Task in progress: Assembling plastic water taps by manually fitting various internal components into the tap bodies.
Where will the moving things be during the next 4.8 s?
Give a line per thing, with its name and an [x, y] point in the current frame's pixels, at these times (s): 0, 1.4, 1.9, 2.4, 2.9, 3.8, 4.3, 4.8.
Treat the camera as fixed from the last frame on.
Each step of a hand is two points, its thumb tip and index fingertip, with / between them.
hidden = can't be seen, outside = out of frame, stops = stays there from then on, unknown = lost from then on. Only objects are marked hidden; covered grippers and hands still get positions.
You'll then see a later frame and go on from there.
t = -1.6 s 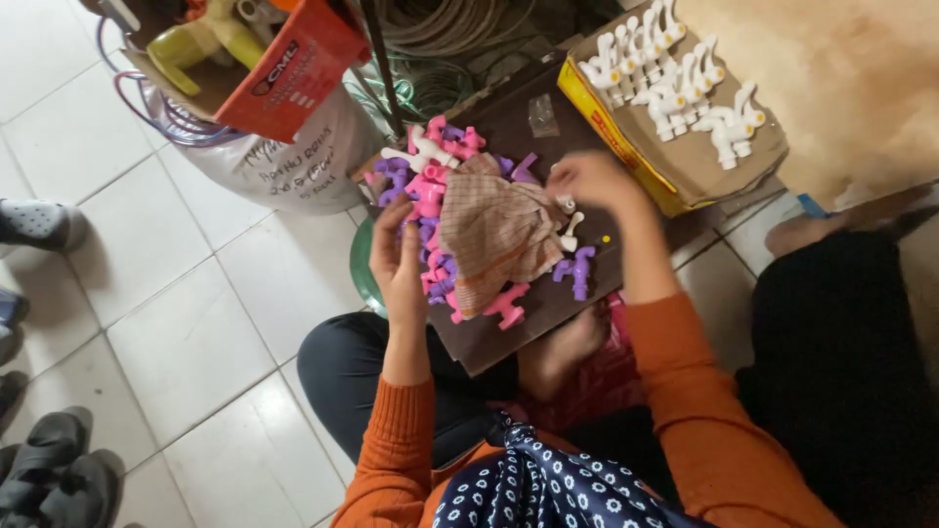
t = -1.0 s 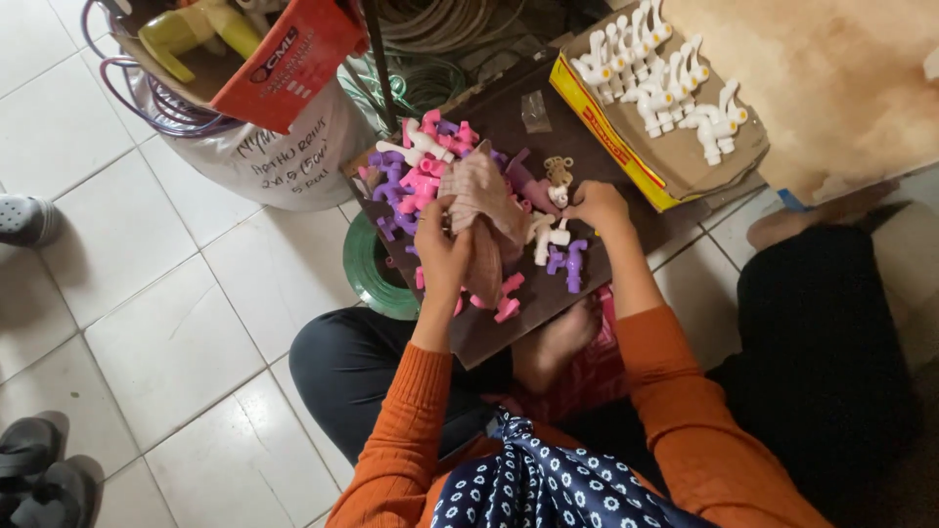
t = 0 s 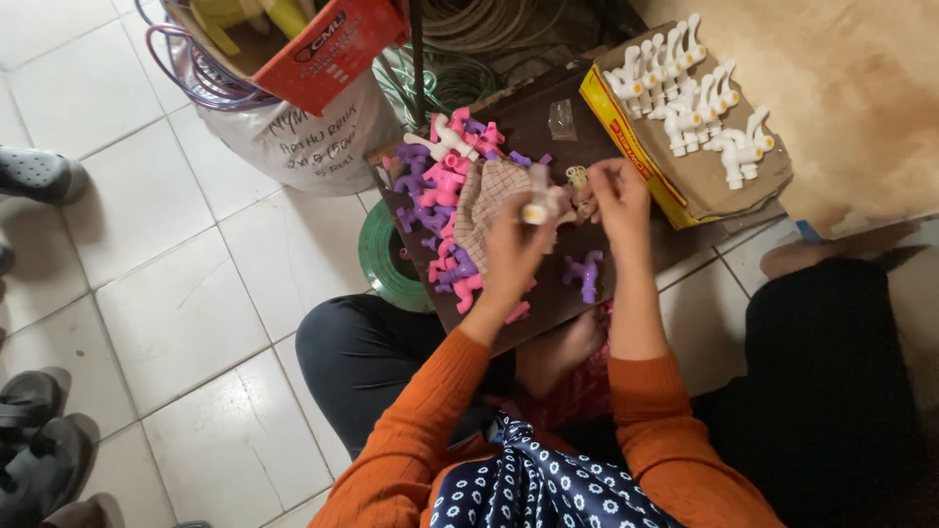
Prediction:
checked beige cloth: [489, 205] [482, 188] [474, 180] stops
white plastic tap: [540, 210] [454, 225] [458, 214] [497, 223] [509, 238] [508, 250] stops
small cream washer: hidden hidden hidden [593, 178] [514, 195] [494, 213] stops
left hand: [556, 219]/[535, 195] [473, 215]/[474, 211] [486, 226]/[448, 188] [488, 209]/[490, 200] [492, 219]/[500, 203] [490, 217]/[500, 197] [492, 219]/[501, 197] [485, 216]/[497, 194]
right hand: [594, 171]/[594, 171] [489, 175]/[489, 163] [595, 177]/[593, 165] [588, 185]/[596, 180] [515, 198]/[519, 181] [492, 214]/[495, 198] [492, 214]/[493, 200] [593, 219]/[590, 197]

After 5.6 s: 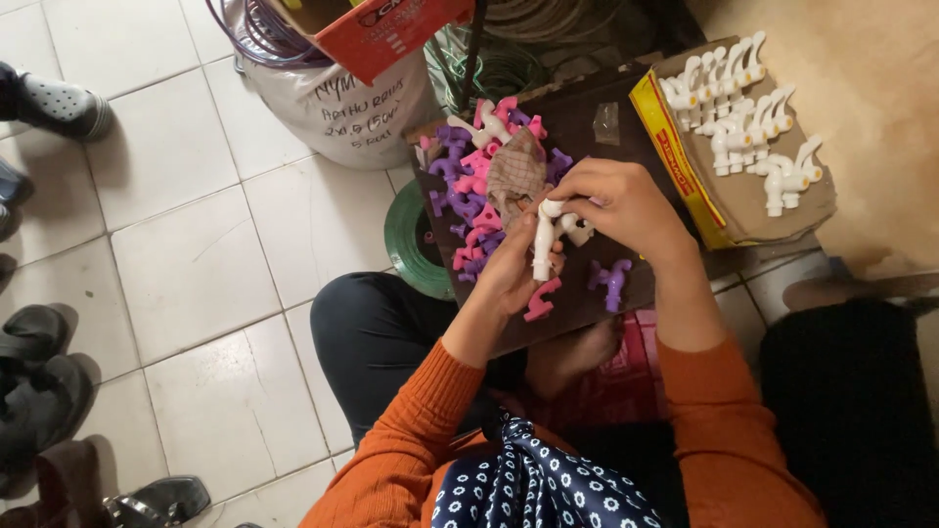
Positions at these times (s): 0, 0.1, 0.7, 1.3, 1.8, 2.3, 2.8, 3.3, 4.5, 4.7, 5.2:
white plastic tap: [544, 243] [543, 242] [543, 242] [545, 242] [553, 243] [555, 239] [547, 227] [543, 223] [793, 168] [777, 170] [774, 173]
left hand: [533, 213]/[548, 193] [532, 213]/[547, 194] [533, 214]/[544, 198] [537, 216]/[547, 199] [542, 224]/[525, 198] [547, 228]/[522, 202] [563, 222]/[542, 211] [562, 236]/[533, 212] [487, 201]/[508, 175] [460, 194]/[486, 172] [458, 195]/[480, 176]
right hand: [556, 205]/[554, 204] [554, 205]/[551, 204] [554, 215]/[549, 205] [553, 222]/[546, 209] [559, 227]/[555, 208] [563, 219]/[563, 205] [552, 209]/[555, 191] [558, 204]/[555, 191] [779, 182]/[798, 162] [761, 190]/[780, 178] [765, 190]/[783, 182]

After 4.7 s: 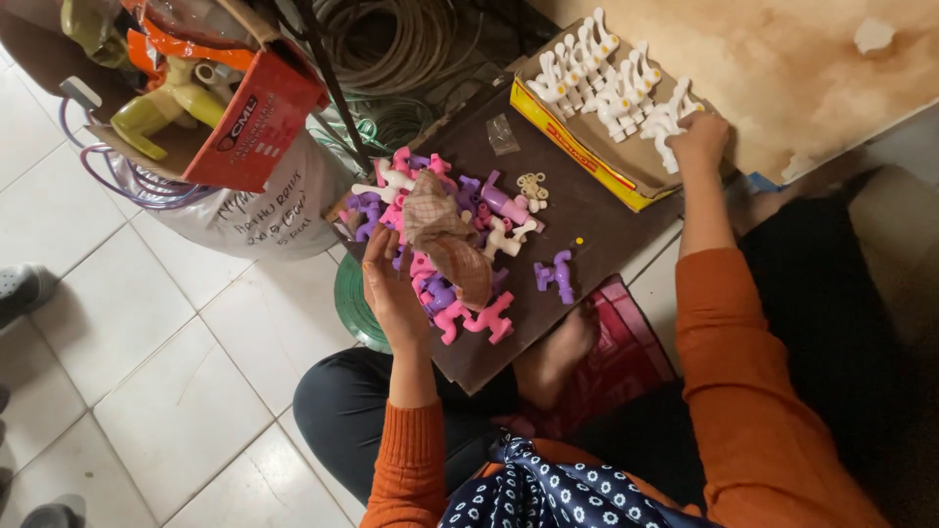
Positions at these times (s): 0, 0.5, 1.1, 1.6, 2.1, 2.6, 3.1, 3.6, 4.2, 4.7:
checked beige cloth: [445, 235] [445, 235] [446, 254] [564, 179] [541, 215] [425, 238] [455, 237] [431, 244] [488, 212] [461, 248]
white plastic tap: [506, 238] [506, 238] [502, 239] [499, 239] [456, 225] [423, 234] [443, 272] [369, 252] [439, 258] [428, 248]
left hand: [364, 265]/[384, 234] [363, 265]/[382, 238] [420, 242]/[415, 228] [466, 241]/[469, 225] [469, 233]/[447, 225] [442, 259]/[421, 235] [443, 252]/[459, 260] [356, 255]/[332, 256] [442, 249]/[430, 226] [424, 236]/[414, 214]
right hand: [668, 140]/[679, 123] [670, 138]/[683, 126] [445, 235]/[430, 215] [559, 172]/[557, 162] [511, 223]/[518, 213] [418, 223]/[439, 182] [438, 227]/[468, 185] [430, 255]/[441, 249] [516, 163]/[529, 168] [462, 214]/[466, 209]

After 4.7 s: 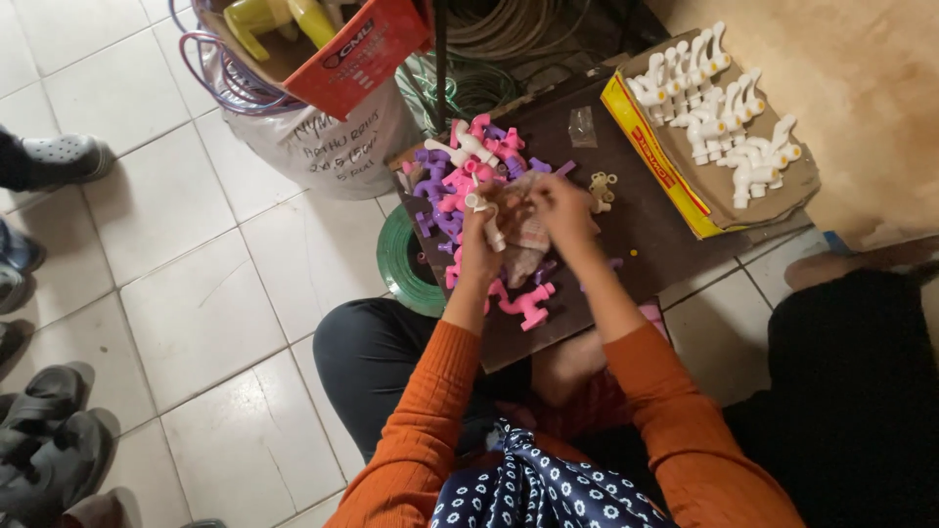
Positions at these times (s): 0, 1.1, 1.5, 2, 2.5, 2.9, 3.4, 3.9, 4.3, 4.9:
checked beige cloth: [524, 227] [524, 205] stops
white plastic tap: [487, 220] [516, 239] [514, 254] [519, 255] [522, 260] [523, 261] [525, 261] [529, 262] [530, 263] [517, 254]
small white spout: hidden hidden hidden [603, 206] [541, 213] [516, 231] [521, 226] [529, 229] stops
left hand: [497, 205]/[491, 181] [516, 223]/[532, 207] [507, 226]/[519, 220] [498, 217]/[522, 232] [508, 224]/[524, 232] [508, 231]/[525, 236] [511, 231]/[527, 239] [517, 234]/[530, 240] [522, 239]/[517, 217] [519, 234]/[509, 221]
right hand: [528, 195]/[533, 191] [518, 224]/[521, 209] [532, 210]/[526, 194] [600, 214]/[609, 196] [540, 214]/[538, 207] [515, 224]/[522, 225] [520, 247]/[519, 216] [525, 249]/[515, 215] [530, 242]/[534, 225] [523, 235]/[522, 218]

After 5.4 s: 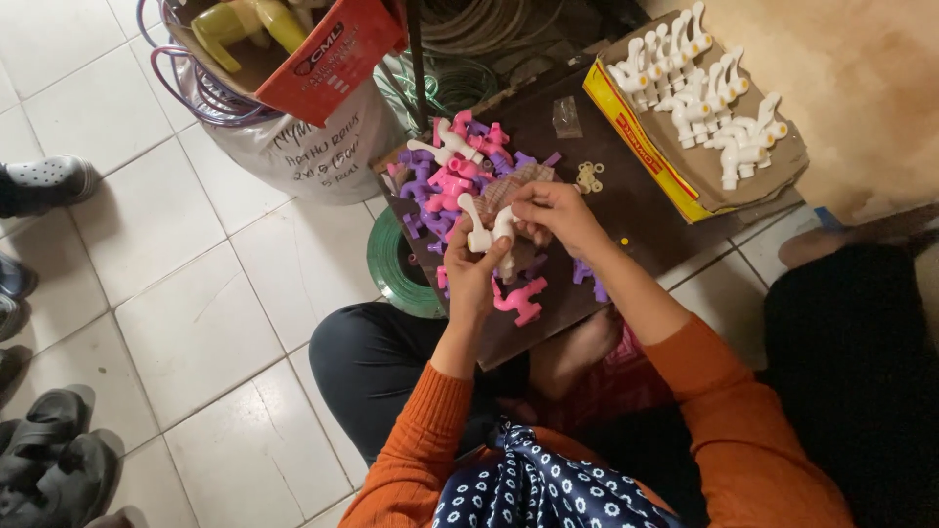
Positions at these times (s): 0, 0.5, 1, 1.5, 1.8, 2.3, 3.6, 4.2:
checked beige cloth: [514, 194] [514, 194] [514, 194] [514, 194] [514, 194] [514, 194] [470, 228] [499, 240]
white plastic tap: [491, 235] [487, 231] [486, 234] [516, 211] [752, 115] [740, 153] [735, 165] [735, 165]
mauve plastic tap: [568, 198] [568, 198] [568, 198] [568, 198] [568, 198] [568, 198] [550, 182] [557, 193]
left hand: [510, 235]/[486, 216] [504, 242]/[479, 218] [493, 252]/[470, 228] [528, 226]/[495, 208] [494, 224]/[466, 199] [491, 226]/[476, 202] [413, 243]/[386, 220] [467, 240]/[471, 209]
right hand: [513, 208]/[511, 202] [511, 212]/[509, 208] [506, 221]/[508, 220] [499, 236]/[515, 209] [731, 119]/[751, 114] [727, 164]/[741, 152] [550, 183]/[552, 162] [471, 156]/[482, 145]

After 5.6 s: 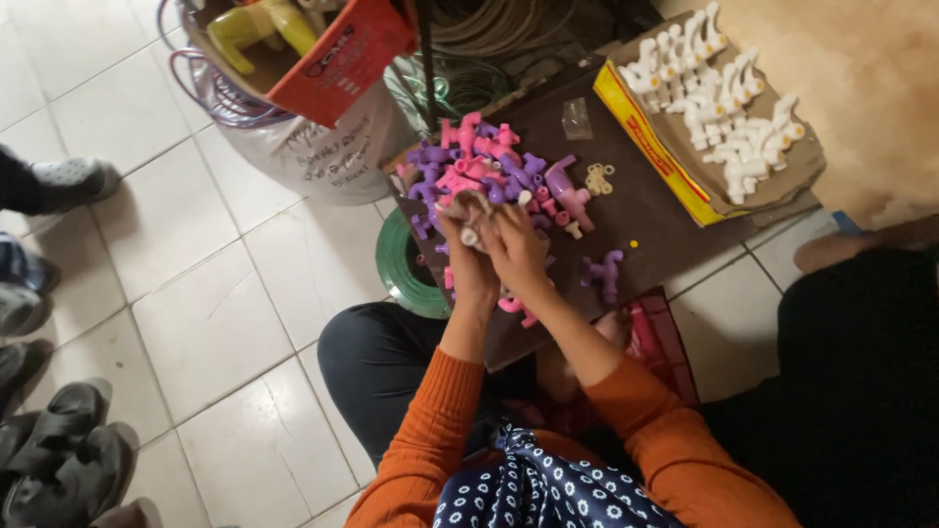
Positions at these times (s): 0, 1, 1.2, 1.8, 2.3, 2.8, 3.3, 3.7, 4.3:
white plastic tap: [469, 232] [504, 254] [503, 259] [495, 265] [499, 268] [508, 265] [494, 261] [505, 264] [507, 266]
small white spout: [574, 230] [574, 230] [574, 230] [574, 230] [574, 230] [574, 230] [581, 217] [517, 227] [507, 233]
small cream washer: hidden [584, 167] [509, 225] [500, 230] [497, 232] [511, 231] [498, 226] [509, 227] hidden
left hand: [444, 210]/[470, 192] [494, 222]/[507, 220] [501, 227]/[473, 207] [496, 232]/[503, 216] [498, 237]/[505, 220] [501, 236]/[511, 222] [487, 227]/[496, 225] [498, 230]/[508, 219] [500, 235]/[509, 220]
right hand: [480, 222]/[490, 226] [589, 168]/[594, 159] [513, 223]/[517, 208] [497, 227]/[499, 214] [494, 230]/[494, 217] [570, 192]/[576, 179] [578, 228]/[581, 209] [516, 231]/[508, 221] [511, 237]/[511, 230]

